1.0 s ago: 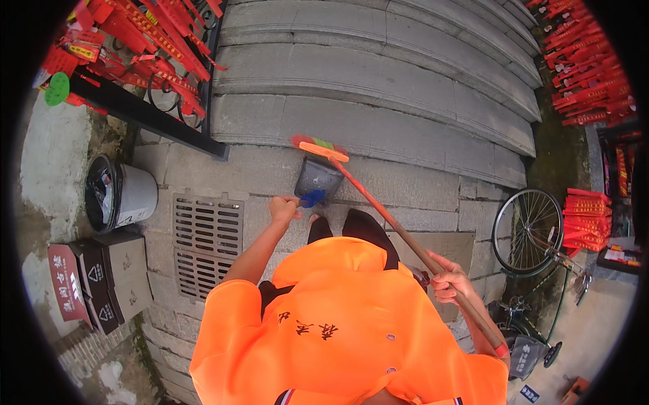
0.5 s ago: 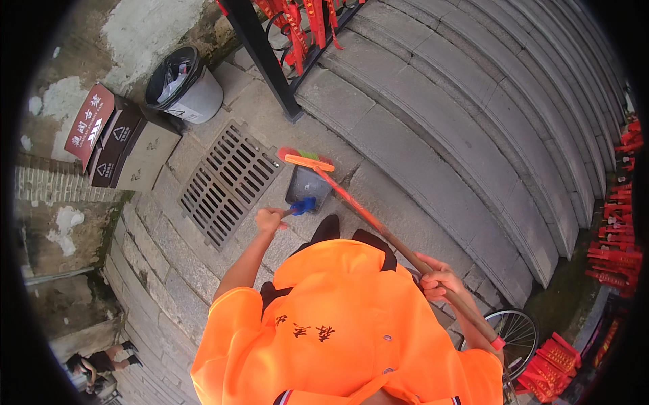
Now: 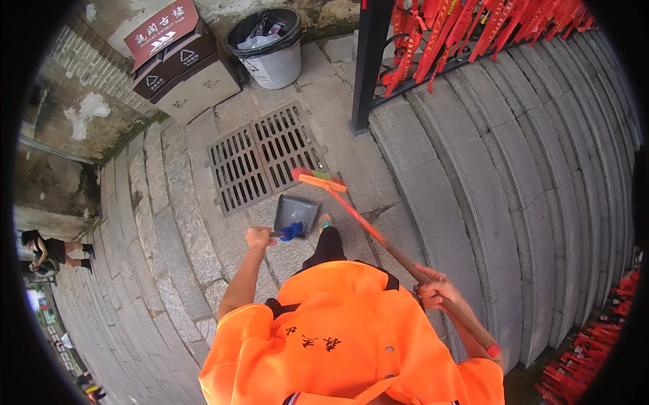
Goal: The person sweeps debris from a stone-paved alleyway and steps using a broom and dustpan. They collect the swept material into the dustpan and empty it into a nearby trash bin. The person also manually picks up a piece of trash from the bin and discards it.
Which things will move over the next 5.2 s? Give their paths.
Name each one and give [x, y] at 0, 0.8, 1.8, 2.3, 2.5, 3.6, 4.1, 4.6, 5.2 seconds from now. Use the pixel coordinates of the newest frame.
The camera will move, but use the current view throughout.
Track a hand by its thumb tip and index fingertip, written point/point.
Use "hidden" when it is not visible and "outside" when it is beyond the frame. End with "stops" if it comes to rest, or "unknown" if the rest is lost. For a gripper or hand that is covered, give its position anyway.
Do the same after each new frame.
orange broom with long handle: [377, 236] [336, 128] [341, 76] [338, 74] [334, 71] [190, 101] [158, 127] [149, 119] [128, 143]
gray long-handled dustpan: [295, 221] [268, 195] outside outside outside [198, 177] [188, 173] [170, 173] [159, 191]
left hand: [268, 230]/[270, 230] [240, 189]/[241, 197] [270, 26]/[265, 25] [265, 35]/[261, 34] [260, 14]/[254, 16] [176, 190]/[185, 192] [172, 200]/[179, 196] [165, 197]/[171, 193] [157, 204]/[163, 204]
right hand: [424, 289]/[416, 267] [372, 144]/[367, 136] [365, 87]/[360, 89] [369, 87]/[358, 87] [369, 81]/[356, 82] [212, 71]/[209, 79] [170, 93]/[170, 106] [156, 97]/[157, 107] [131, 121]/[134, 128]

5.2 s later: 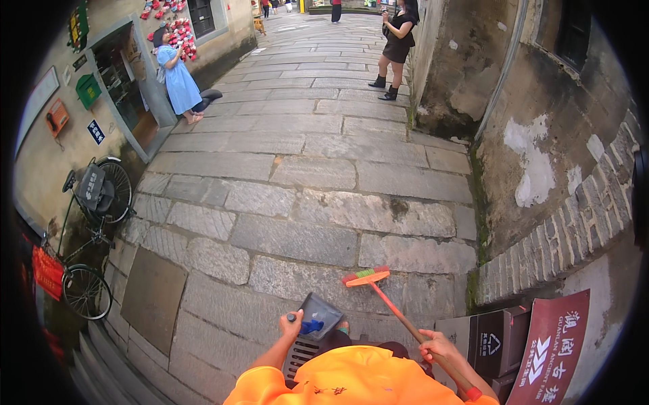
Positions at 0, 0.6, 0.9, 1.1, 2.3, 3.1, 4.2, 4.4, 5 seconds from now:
orange broom with long handle: [402, 318] [417, 305] [422, 301] [430, 299] [424, 289] [426, 293] [394, 289] [391, 292] [361, 300]
gray long-handled dustpan: [318, 319] [325, 302] [326, 303] [332, 301] [328, 303] [330, 304] [335, 320] [328, 327] [300, 371]
left hand: [301, 311]/[300, 316] [308, 309]/[304, 310] [303, 313]/[299, 313] [310, 315]/[305, 312] [308, 316]/[306, 313] [308, 319]/[306, 317] [303, 336]/[304, 337] [294, 352]/[295, 354] [274, 386]/[272, 387]
right hand: [420, 349]/[421, 331] [433, 312]/[424, 305] [439, 308]/[428, 307] [453, 298]/[439, 299] [459, 278]/[455, 280] [445, 288]/[442, 291] [396, 301]/[395, 298] [391, 304]/[391, 302] [360, 306]/[359, 306]

